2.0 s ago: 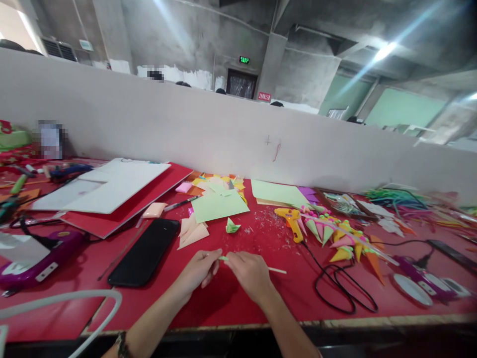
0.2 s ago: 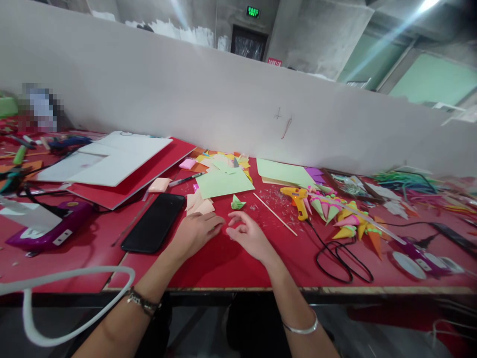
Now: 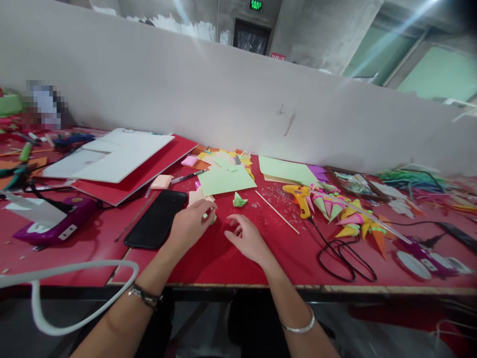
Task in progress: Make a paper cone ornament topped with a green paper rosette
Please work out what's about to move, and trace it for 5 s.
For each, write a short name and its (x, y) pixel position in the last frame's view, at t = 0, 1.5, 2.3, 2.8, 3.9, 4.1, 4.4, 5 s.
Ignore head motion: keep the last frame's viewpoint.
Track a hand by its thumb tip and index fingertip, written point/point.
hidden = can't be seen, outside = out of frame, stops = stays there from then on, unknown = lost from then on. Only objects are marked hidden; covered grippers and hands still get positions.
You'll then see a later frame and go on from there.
curled green paper petals: (211, 216) (229, 221) (229, 226) (229, 229) stops
left hand: (212, 211)/(214, 210) (222, 220)/(221, 224) (221, 225)/(224, 227) (217, 226)/(227, 225) (230, 195)/(231, 198) (231, 195)/(232, 197) (232, 196)/(234, 199) (229, 208)/(228, 208)
right hand: (227, 232)/(227, 220) (239, 220)/(239, 223) (240, 221)/(241, 231) (246, 199)/(244, 195) (245, 189)/(242, 181) (240, 195)/(240, 187) (244, 194)/(242, 193) (249, 197)/(246, 197)

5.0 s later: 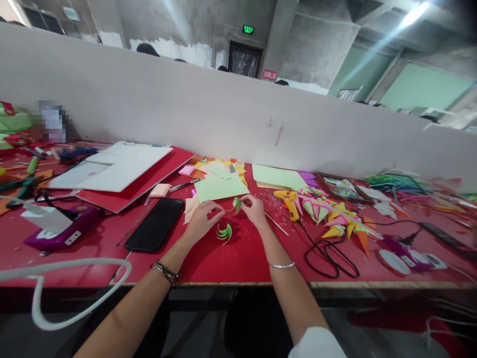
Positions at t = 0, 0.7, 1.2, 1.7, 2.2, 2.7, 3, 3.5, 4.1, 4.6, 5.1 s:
curled green paper petals: (224, 233) (229, 234) (227, 231) (225, 228) (227, 227) (224, 214) (222, 207) (223, 208) (220, 209) stops
curled green paper petals: (237, 205) (235, 218) (233, 223) (233, 225) (235, 219) stops
yellow hot glue gun: (288, 201) (288, 201) (288, 201) (288, 201) (288, 201) (288, 201) (288, 199) (280, 195) (263, 201) (257, 204) (256, 205)
left hand: (223, 212)/(222, 212) (227, 228)/(230, 230) (224, 226)/(226, 230) (221, 221)/(225, 223) (228, 238)/(223, 236) unknown
right hand: (242, 202)/(239, 202) (237, 210)/(233, 210) (235, 214)/(230, 216) (232, 217)/(229, 219) (238, 210)/(235, 210) (289, 208)/(291, 208) (289, 207)/(292, 203) (271, 205)/(276, 201) (256, 217)/(262, 209) (253, 219)/(257, 210) (254, 220)/(257, 212)

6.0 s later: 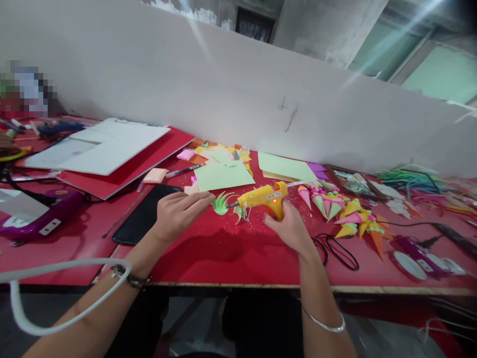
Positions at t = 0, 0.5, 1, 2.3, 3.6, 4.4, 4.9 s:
curled green paper petals: (221, 205) (220, 205) (220, 205) (222, 210) (220, 214) (224, 221) (224, 223)
curled green paper petals: (239, 213) (239, 213) (239, 213) (239, 213) (236, 211) (234, 222) (232, 222)
yellow hot glue gun: (267, 198) (268, 198) (270, 197) (300, 198) stops
left hand: (206, 204)/(213, 199) (208, 204)/(212, 199) (207, 204)/(212, 200) (213, 210)/(210, 211) (216, 220)/(210, 223) (219, 227)/(218, 230) (218, 229)/(217, 231)
right hand: (266, 214)/(270, 209) (268, 213)/(271, 208) (273, 210)/(276, 205) (297, 209)/(302, 206) (244, 214)/(243, 215) (240, 227)/(244, 228) (239, 230)/(242, 232)

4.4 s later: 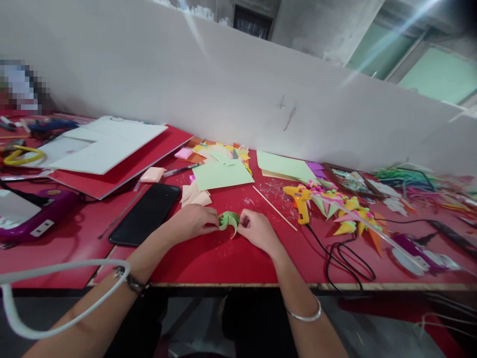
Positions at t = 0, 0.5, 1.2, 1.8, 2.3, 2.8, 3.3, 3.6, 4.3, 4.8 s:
curled green paper petals: (233, 221) (231, 221) (232, 227) (232, 226) (228, 224) (228, 214) stops
left hand: (218, 227)/(217, 230) (217, 228)/(217, 231) (220, 226)/(216, 225) (221, 223)/(217, 224) (219, 223)/(216, 223) (220, 216)/(212, 219) (215, 215)/(214, 217) (214, 215)/(215, 215) (215, 216)/(216, 216) (221, 222)/(224, 205)
right hand: (240, 226)/(244, 227) (239, 230)/(242, 231) (240, 219)/(243, 221) (238, 219)/(236, 222) (235, 221)/(234, 221) (234, 216)/(228, 214) (232, 217)/(228, 216) (233, 217)/(228, 217) stops

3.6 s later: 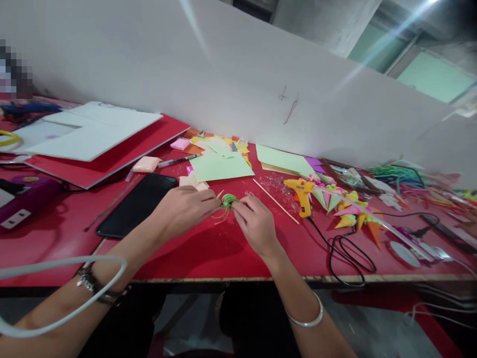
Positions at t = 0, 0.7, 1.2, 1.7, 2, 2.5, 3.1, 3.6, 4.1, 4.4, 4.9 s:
curled green paper petals: (225, 204) (226, 204) (226, 207) (223, 212) (221, 212) (215, 215) (213, 213) (218, 208) (222, 206) stops
curled green paper petals: (230, 202) (230, 202) (231, 205) (228, 209) (226, 211) (219, 213) (218, 213) (223, 206) (229, 212) stops
left hand: (215, 205)/(215, 206) (216, 207)/(217, 207) (222, 213)/(225, 196) (228, 223)/(238, 188) (227, 218)/(234, 202) (224, 220)/(228, 205) (229, 220)/(229, 209) (228, 218)/(232, 201) (225, 210)/(230, 189) (225, 205)/(231, 196) (227, 206)/(234, 197)
right hand: (235, 207)/(230, 208) (234, 209)/(229, 209) (236, 210)/(231, 211) (234, 211)/(234, 217) (234, 213)/(233, 219) (228, 217)/(225, 219) (228, 220)/(225, 209) (229, 216)/(223, 213) (238, 206)/(235, 206) (240, 203)/(237, 204) (241, 202)/(239, 198)

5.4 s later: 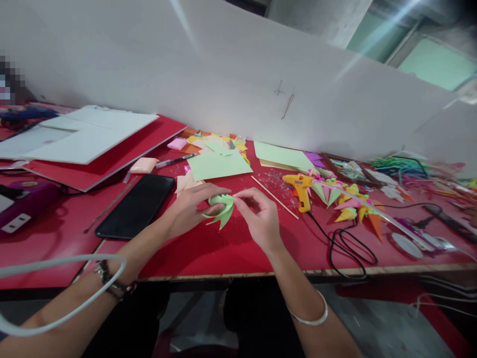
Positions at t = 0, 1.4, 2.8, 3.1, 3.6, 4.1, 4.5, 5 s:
curled green paper petals: (219, 206) (231, 192) (230, 194) (230, 193) stops
curled green paper petals: (226, 210) (234, 190) stops
left hand: (223, 203)/(231, 194) (220, 194)/(219, 192) (219, 194)/(218, 195) (219, 193)/(219, 193) (218, 192)/(216, 183) (219, 195)/(222, 191) (218, 197)/(223, 191) (222, 196)/(220, 189)
right hand: (238, 199)/(234, 199) (248, 189)/(249, 189) (248, 191)/(247, 193) (249, 191)/(247, 191) (239, 195)/(242, 194) (236, 198)/(238, 193) (233, 201)/(235, 191) (234, 199)/(233, 193)

